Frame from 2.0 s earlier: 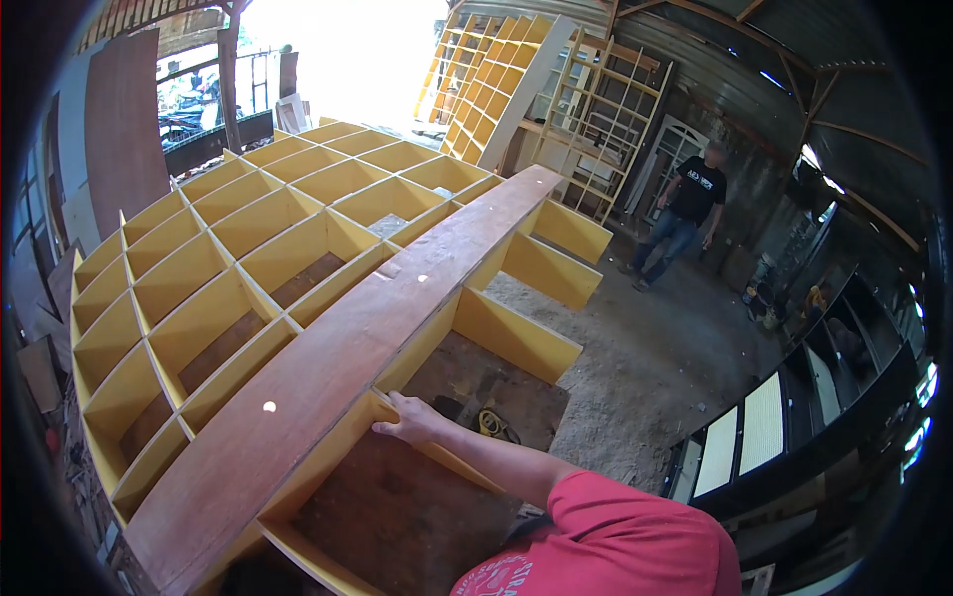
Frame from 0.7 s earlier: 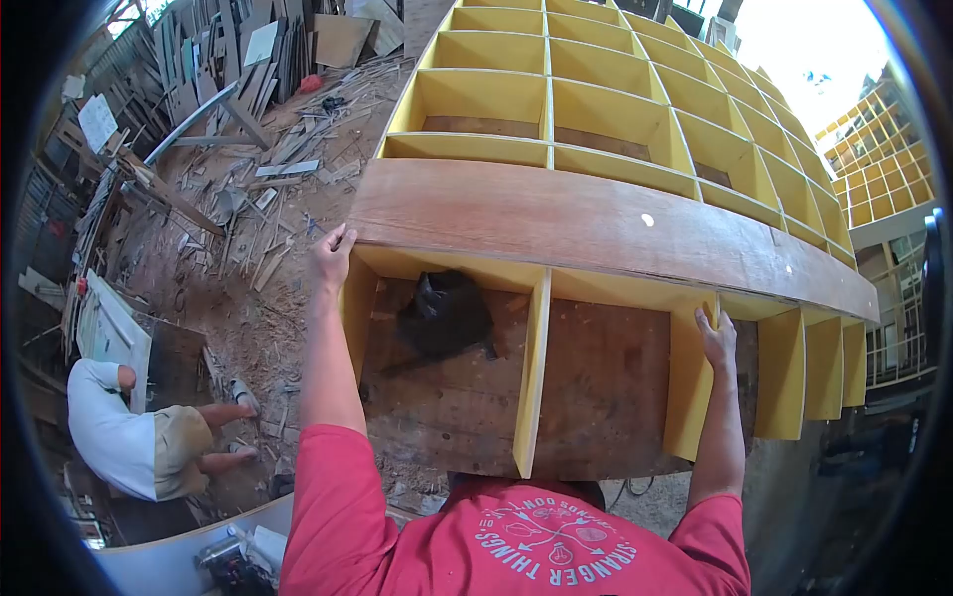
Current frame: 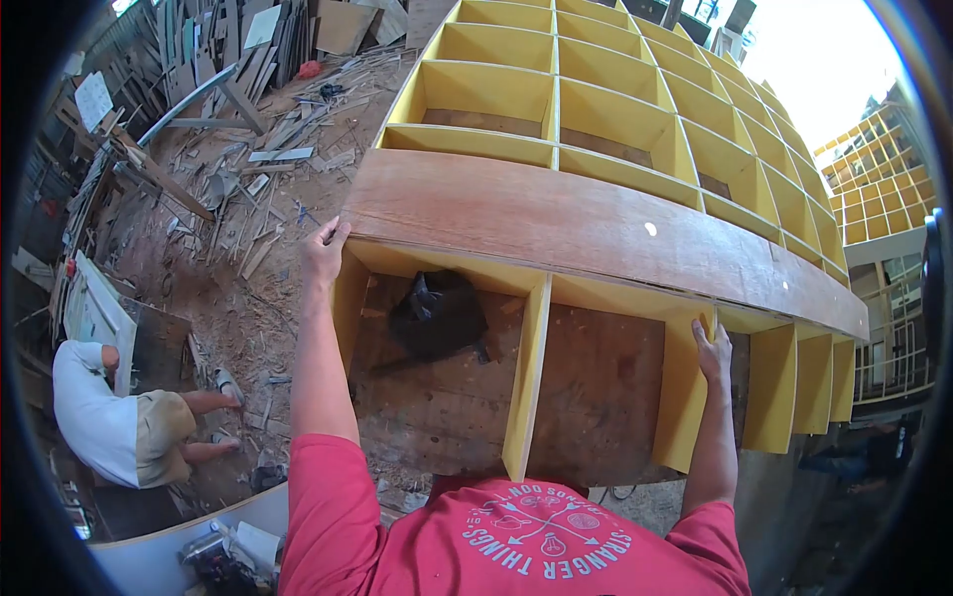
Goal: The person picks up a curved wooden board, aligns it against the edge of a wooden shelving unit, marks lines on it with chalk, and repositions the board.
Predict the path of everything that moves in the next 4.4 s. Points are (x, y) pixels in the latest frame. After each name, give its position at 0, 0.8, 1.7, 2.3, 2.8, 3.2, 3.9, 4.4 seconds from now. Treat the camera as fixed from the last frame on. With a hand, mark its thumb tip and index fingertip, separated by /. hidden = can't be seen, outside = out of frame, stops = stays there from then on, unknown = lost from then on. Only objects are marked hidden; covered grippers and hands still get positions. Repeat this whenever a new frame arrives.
long brown plywood board: (685, 249) (646, 244) (638, 226) (655, 235) (712, 255) (678, 238) stops
left hand: (347, 224)/(338, 217) (351, 214)/(343, 211) (354, 198)/(346, 199) (352, 196)/(347, 198) (347, 192)/(342, 184) (347, 197)/(329, 193) (567, 371)/(548, 327) (573, 373)/(547, 329)
right hand: (697, 321)/(708, 318) (703, 318)/(706, 317) (646, 196)/(667, 211) (644, 194)/(666, 211) (635, 267)/(663, 241) (717, 422)/(729, 411) (694, 451)/(700, 446) (708, 437)/(708, 431)

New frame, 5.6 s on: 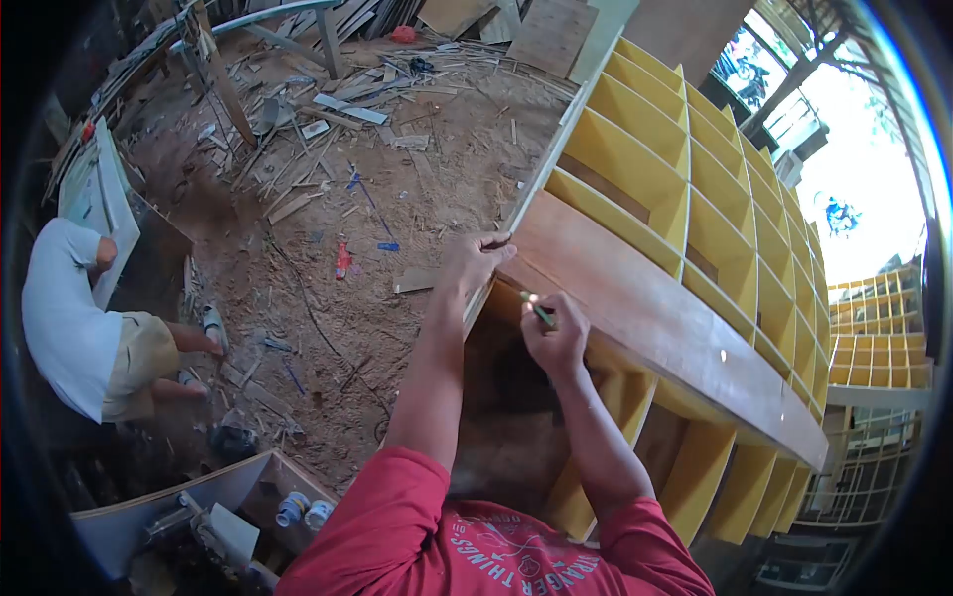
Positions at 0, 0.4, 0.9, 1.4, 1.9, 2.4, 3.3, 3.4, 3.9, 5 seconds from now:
short green pencil: (541, 313) (511, 295) (511, 294) (509, 293) (586, 303) (705, 424) (670, 385) (669, 385) (667, 385) (679, 392)
left hand: (513, 250)/(506, 239) (512, 249)/(505, 238) (511, 249)/(505, 239) (512, 249)/(506, 239) (513, 248)/(509, 231) (525, 240)/(509, 230) (543, 222)/(518, 226) stops
right hand: (530, 306)/(537, 304) (500, 287)/(506, 284) (497, 284)/(504, 284) (496, 284)/(504, 284) (569, 290)/(578, 294) (704, 408)/(706, 401) (665, 378)/(670, 380) (665, 377)/(670, 379) (664, 376)/(668, 376) (675, 384)/(680, 385)

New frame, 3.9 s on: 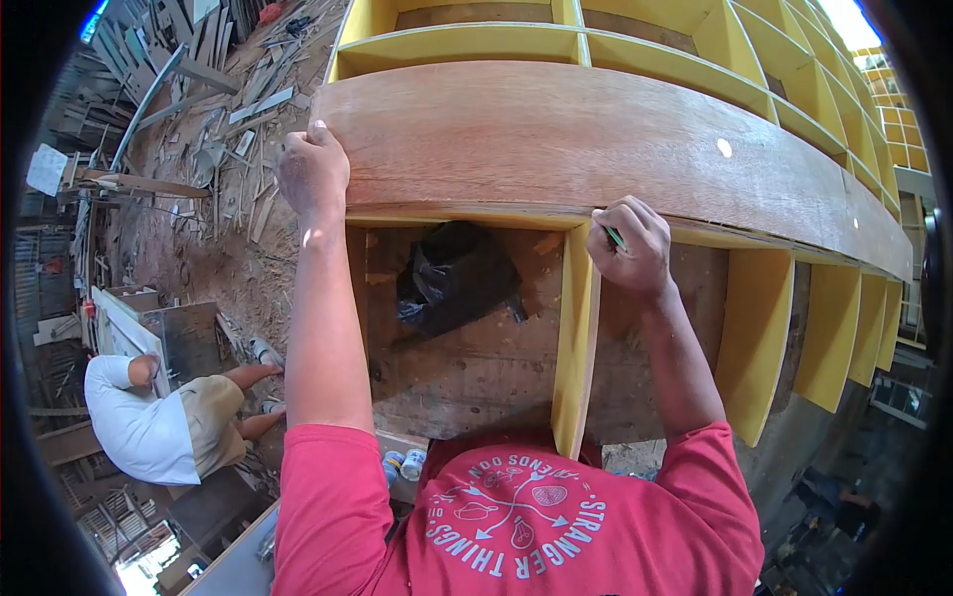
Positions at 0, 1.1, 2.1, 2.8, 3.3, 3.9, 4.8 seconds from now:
short green pencil: (612, 234) (638, 240) (631, 236) (735, 352) (814, 402) (827, 276) (807, 264)
left hand: (318, 124)/(310, 142) (321, 122)/(312, 142) (319, 123)/(312, 143) (317, 121)/(309, 144) (363, 122)/(322, 123) (708, 199)/(679, 132) (712, 197)/(688, 131)
right hand: (602, 221)/(604, 220) (626, 228)/(633, 229) (616, 222)/(621, 223) (729, 338)/(735, 338) (810, 392)/(814, 389) (823, 269)/(829, 271) (802, 254)/(809, 253)

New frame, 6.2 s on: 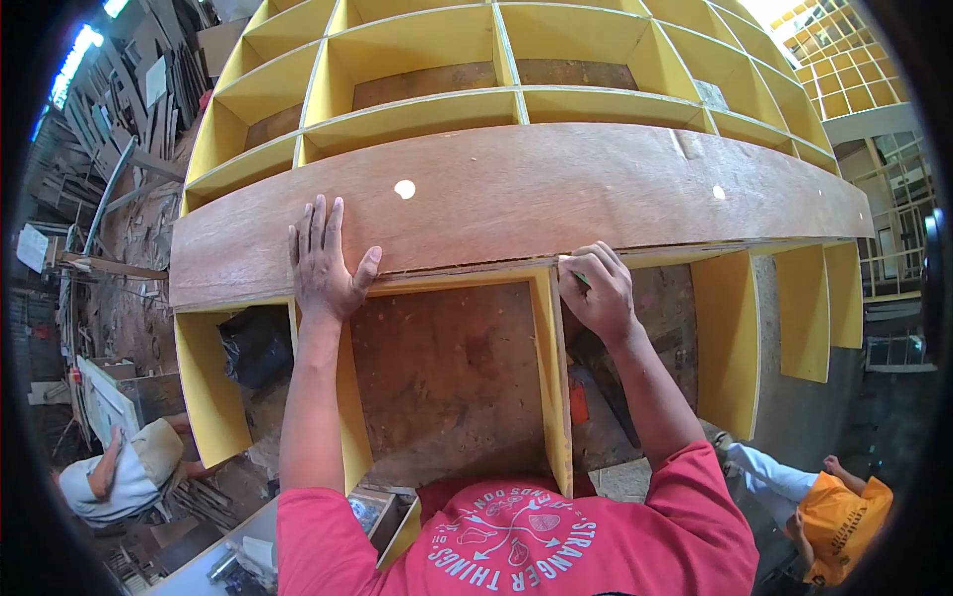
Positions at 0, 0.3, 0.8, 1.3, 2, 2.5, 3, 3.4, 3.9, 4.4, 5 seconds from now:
short green pencil: (578, 277) (579, 279) (691, 397) (676, 464) (667, 439) (663, 433) (656, 422) (658, 442) (690, 470) (803, 346) (774, 255)
right hand: (564, 268)/(569, 266) (570, 267)/(575, 267) (682, 387)/(689, 388) (668, 453)/(673, 453) (657, 432)/(663, 431) (654, 423)/(661, 417) (644, 418)/(650, 412) (651, 433)/(656, 431) (685, 458)/(690, 458) (797, 340)/(801, 336) (768, 253)/(772, 248)

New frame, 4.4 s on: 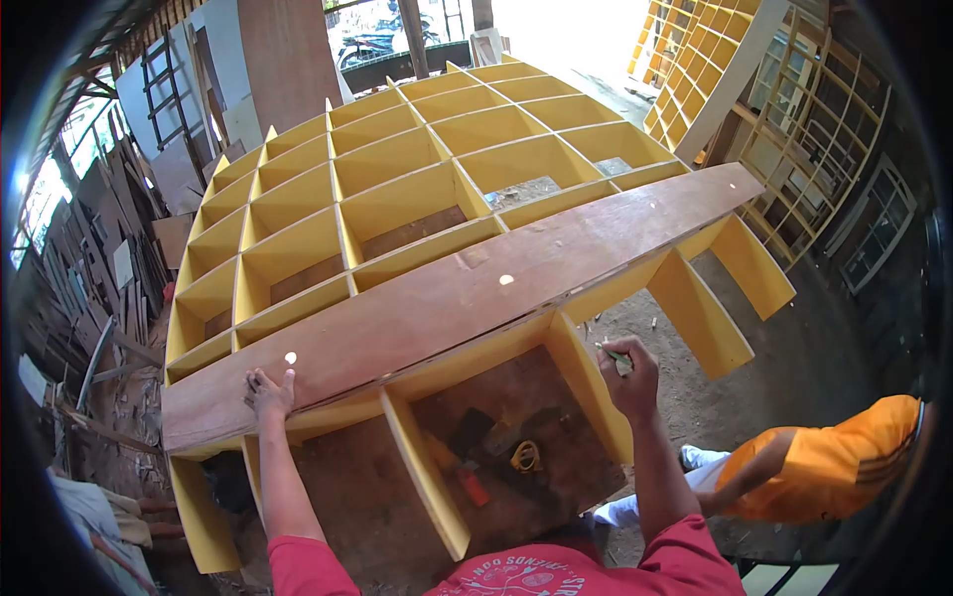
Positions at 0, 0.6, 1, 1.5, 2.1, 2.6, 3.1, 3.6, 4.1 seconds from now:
short green pencil: (615, 356) (570, 299) (567, 302) (568, 302) (576, 300) (576, 300) (575, 300) (633, 334) (742, 469)
left hand: (290, 374)/(255, 370) (391, 330)/(343, 325) stops
right hand: (603, 355)/(607, 349) (565, 300)/(564, 295) (561, 301)/(558, 293) (561, 301)/(558, 294) (569, 299)/(567, 292) (566, 297)/(566, 291) (567, 297)/(566, 291) (627, 334)/(629, 328) (736, 464)/(740, 460)

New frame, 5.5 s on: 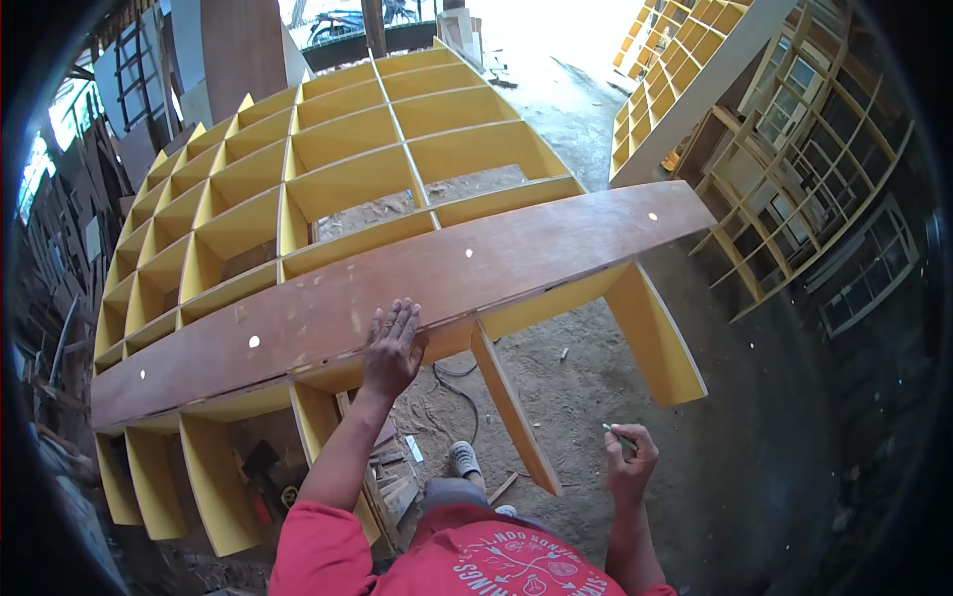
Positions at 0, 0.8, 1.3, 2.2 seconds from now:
short green pencil: (619, 435) (484, 318) stops
right hand: (609, 436)/(613, 432) (477, 315)/(474, 309) stops

